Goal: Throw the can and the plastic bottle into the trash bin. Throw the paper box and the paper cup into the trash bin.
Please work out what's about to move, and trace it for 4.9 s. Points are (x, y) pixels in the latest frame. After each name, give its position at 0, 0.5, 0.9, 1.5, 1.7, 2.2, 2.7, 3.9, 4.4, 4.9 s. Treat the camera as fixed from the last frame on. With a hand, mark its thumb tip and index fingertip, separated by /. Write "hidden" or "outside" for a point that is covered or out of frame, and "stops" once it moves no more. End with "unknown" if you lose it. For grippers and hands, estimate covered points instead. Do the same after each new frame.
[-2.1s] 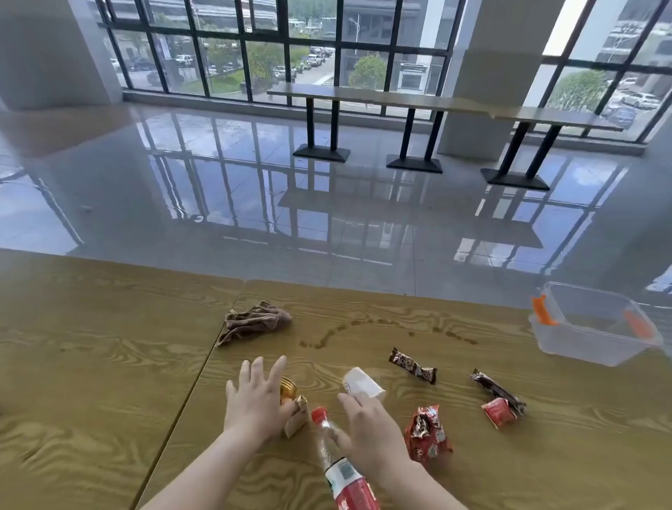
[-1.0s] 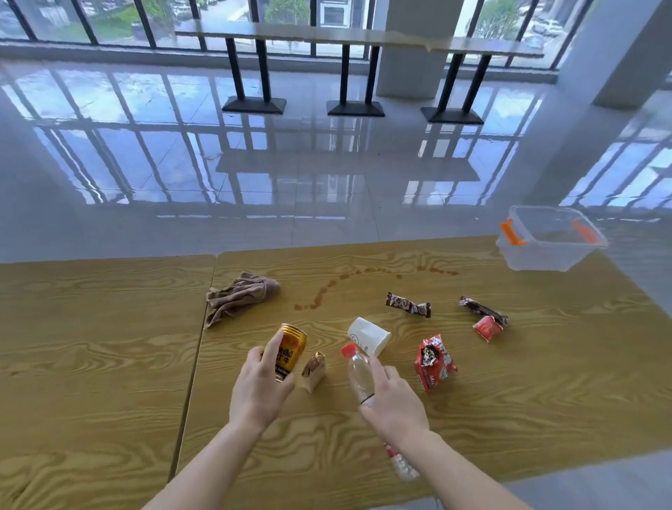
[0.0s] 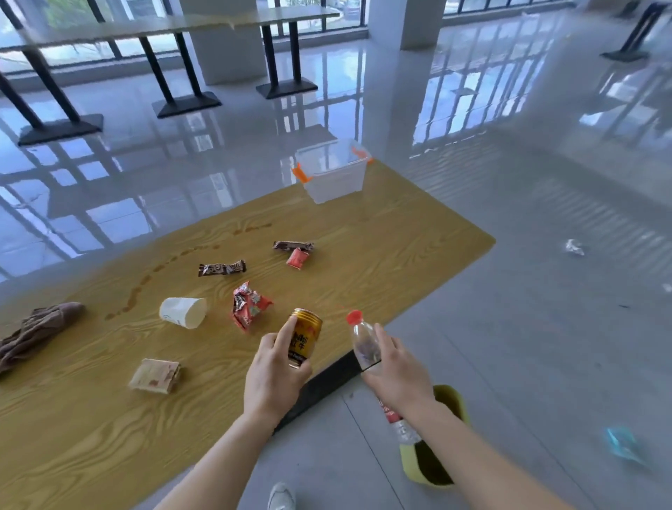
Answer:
gold drink can: (302, 336) (405, 357) (431, 396) (437, 407) hidden hidden hidden hidden hidden hidden
clear plastic bottle with red cap: (378, 373) (449, 412) (463, 448) (433, 467) (430, 467) (422, 446) stops
small tan paper box: (155, 375) (155, 375) (155, 375) (155, 375) (155, 375) (155, 375) (155, 375) (155, 375) (171, 378) (187, 381)
left hand: (310, 360)/(292, 314) (407, 378)/(402, 334) (435, 416)/(429, 380) (432, 420)/(437, 405) (424, 423)/(429, 414) (435, 421)/(438, 410) (450, 409)/(447, 385) (264, 353)/(243, 315) (156, 362)/(134, 333) (175, 378)/(156, 349)
right hand: (364, 368)/(380, 320) (439, 392)/(468, 358) (458, 424)/(481, 401) (439, 435)/(448, 436) (439, 433)/(443, 430) (437, 431)/(443, 422) (457, 413)/(472, 393) (297, 320)/(305, 275) (177, 327)/(177, 292) (164, 319)/(167, 289)

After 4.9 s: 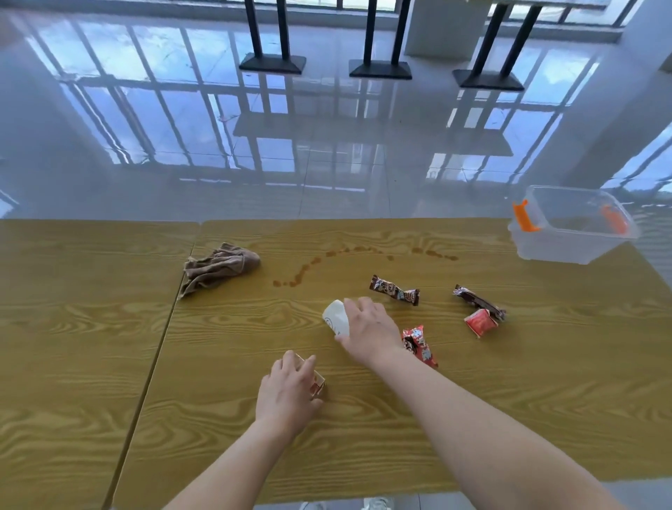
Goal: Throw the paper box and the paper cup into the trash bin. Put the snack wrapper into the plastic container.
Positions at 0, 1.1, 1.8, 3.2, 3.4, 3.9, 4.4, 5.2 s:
small tan paper box: (311, 379) (335, 355) outside outside outside hidden hidden hidden
white paper cup: (338, 318) (373, 329) (598, 501) outside outside outside stops
left hand: (321, 399)/(313, 354) (334, 374)/(337, 341) outside/(577, 501) outside outside outside outside outside
right hand: (336, 332)/(348, 298) (373, 351)/(387, 312) outside outside outside outside outside outside

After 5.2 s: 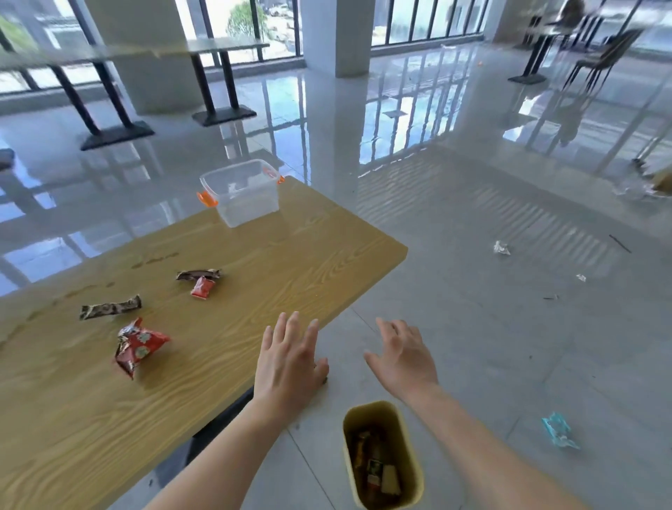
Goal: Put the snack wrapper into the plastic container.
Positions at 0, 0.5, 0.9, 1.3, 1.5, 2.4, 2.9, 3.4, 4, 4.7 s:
clear plastic container with orange latches: (243, 192) (243, 192) (243, 192) (243, 192) (243, 192) (244, 188) (207, 186) (107, 221) outside outside
left hand: (327, 354)/(315, 316) (225, 302)/(207, 267) (169, 251)/(156, 220) (185, 214)/(173, 190) (204, 199)/(190, 182) (212, 191)/(207, 179) (173, 198)/(162, 179) (56, 245)/(34, 223) outside outside
right hand: (365, 350)/(379, 322) (277, 294)/(294, 263) (231, 239)/(251, 216) (244, 199)/(261, 182) (256, 185)/(267, 172) (271, 179)/(276, 176) (241, 174)/(234, 162) (150, 199)/(141, 178) (4, 301)/outside (11, 343)/(4, 315)

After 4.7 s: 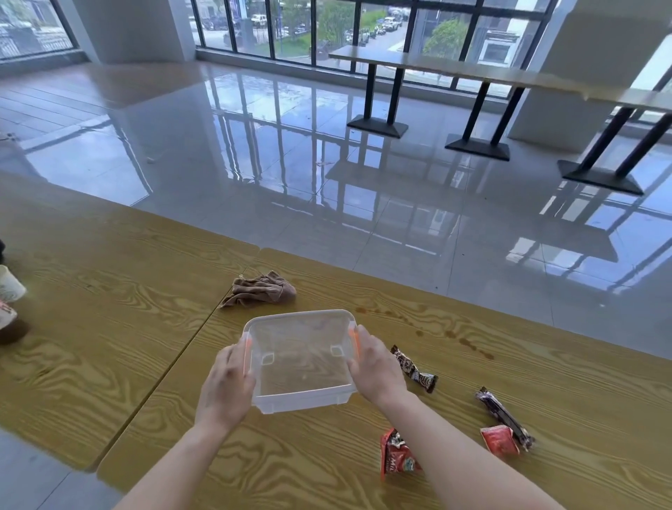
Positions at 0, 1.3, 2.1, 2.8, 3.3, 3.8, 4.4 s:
crumpled red snack bag: (397, 453) (409, 440) (390, 378) (288, 343) (296, 367) stops
brown wrapper with white lettering: (414, 369) (400, 361) (408, 336) (320, 319) (318, 351) (328, 351) (328, 351)
left hand: (248, 371)/(246, 335) (428, 457)/(409, 405) (405, 394)/(394, 356) (302, 350)/(287, 324) (294, 360)/(281, 326) (348, 356)/(341, 323) (482, 426)/(478, 386)
right hand: (347, 355)/(359, 323) (407, 372)/(411, 360) (420, 350)/(421, 345) (331, 326)/(322, 318) (333, 341)/(326, 326) (377, 345)/(372, 329) (517, 394)/(512, 378)

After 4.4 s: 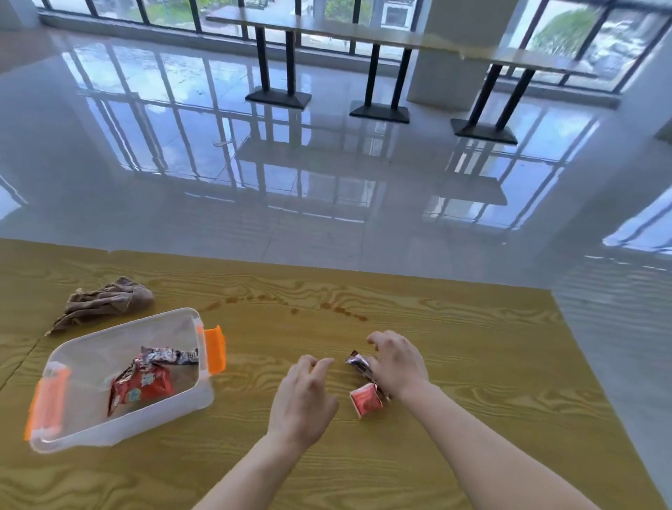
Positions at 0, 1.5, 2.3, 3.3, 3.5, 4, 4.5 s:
long dark brown bar wrapper: (364, 369) (350, 372) (309, 331) (186, 338) (196, 348) (497, 301) (497, 301)
small red snack packet: (366, 400) (336, 402) (260, 368) (97, 380) (98, 383) (89, 421) (89, 421)
left hand: (332, 395)/(331, 355) (336, 424)/(338, 404) (261, 381)/(262, 363) (93, 393)/(88, 370) (89, 395)/(96, 370) (72, 392)/(52, 363) (45, 402)/(39, 361)
right hand: (371, 353)/(369, 337) (353, 374)/(355, 358) (307, 338)/(308, 331) (144, 346)/(126, 340) (148, 353)/(140, 349) (181, 333)/(169, 316) (189, 349)/(197, 336)

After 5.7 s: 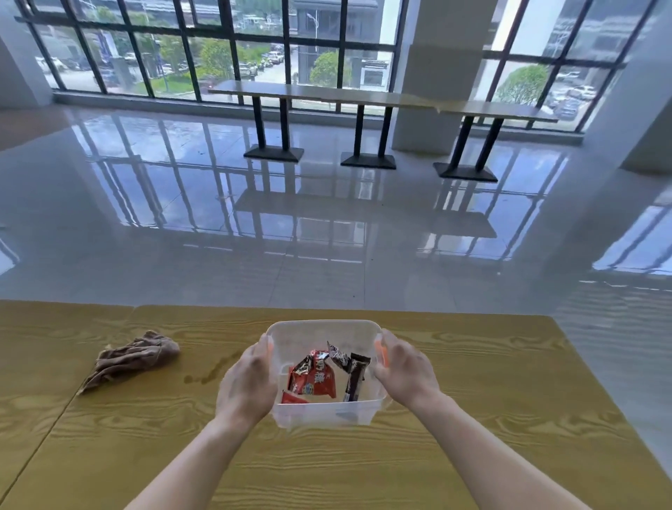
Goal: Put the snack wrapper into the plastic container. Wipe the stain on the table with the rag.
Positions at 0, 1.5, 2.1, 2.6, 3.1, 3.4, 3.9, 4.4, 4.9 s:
clear plastic container with orange latches: (326, 373) (470, 334) (472, 331) (472, 331) (472, 331) (472, 331) hidden hidden hidden
brown rag: (131, 356) (131, 356) (131, 356) (131, 356) (131, 356) (131, 356) (131, 356) (113, 364) (122, 368)
left hand: (265, 357)/(270, 341) (460, 311)/(447, 290) (471, 309)/(449, 283) (394, 327)/(371, 294) (216, 375)/(183, 345) (134, 397)/(101, 371) (112, 406)/(84, 389) (114, 420)/(91, 405) (109, 420)/(90, 404)
right hand: (380, 361)/(383, 353) (537, 308)/(533, 308) (522, 314)/(526, 292) (432, 318)/(437, 288) (268, 343)/(272, 306) (187, 363)/(193, 327) (126, 368)/(127, 337) (131, 351)/(123, 356) (135, 361)/(127, 364)

